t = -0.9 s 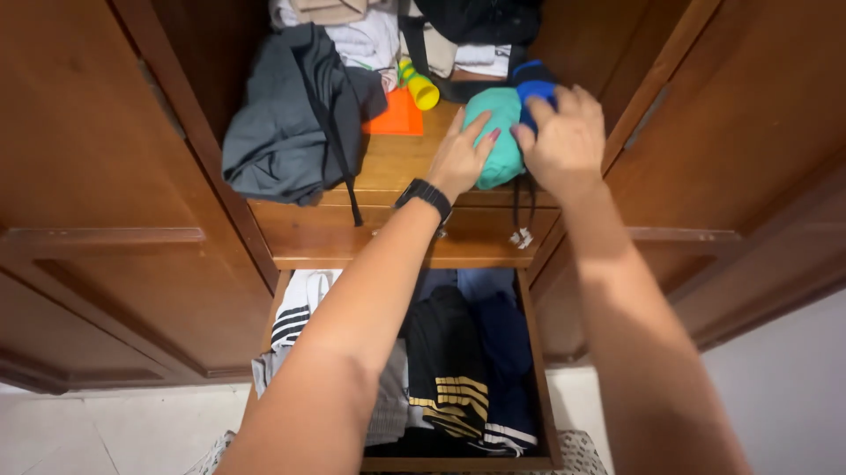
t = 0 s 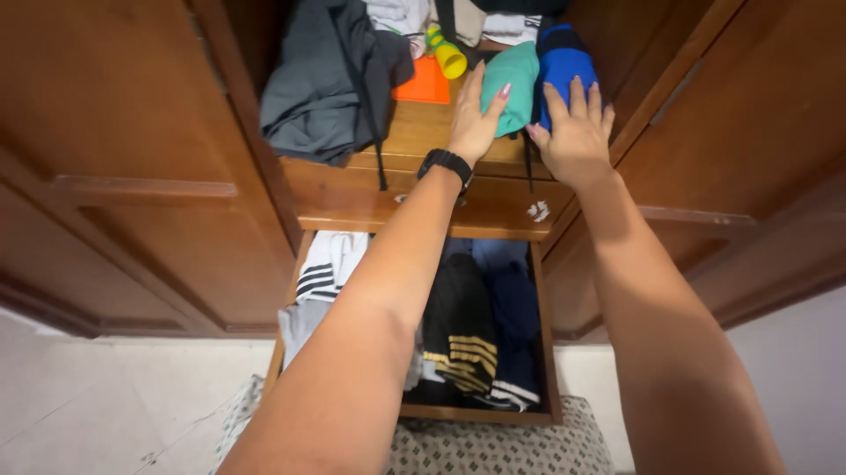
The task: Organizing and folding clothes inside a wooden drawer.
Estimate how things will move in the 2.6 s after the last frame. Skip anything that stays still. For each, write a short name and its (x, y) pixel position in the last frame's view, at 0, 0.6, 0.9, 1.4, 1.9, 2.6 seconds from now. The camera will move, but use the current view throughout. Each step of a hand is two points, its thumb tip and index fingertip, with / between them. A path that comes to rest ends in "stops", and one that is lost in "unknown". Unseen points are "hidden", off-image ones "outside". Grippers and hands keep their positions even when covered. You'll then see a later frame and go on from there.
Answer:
rolled mint green garment: (512, 87) (491, 94) stops
rolled royal blue shorts: (567, 77) (560, 101) stops
left hand: (509, 89)/(485, 59) (410, 329)/(399, 296) (399, 353)/(386, 322) stops
right hand: (530, 127)/(548, 86) (433, 317)/(446, 279) (417, 347)/(431, 307) (419, 347)/(433, 306) (449, 344)/(457, 316) (492, 342)/(524, 332)

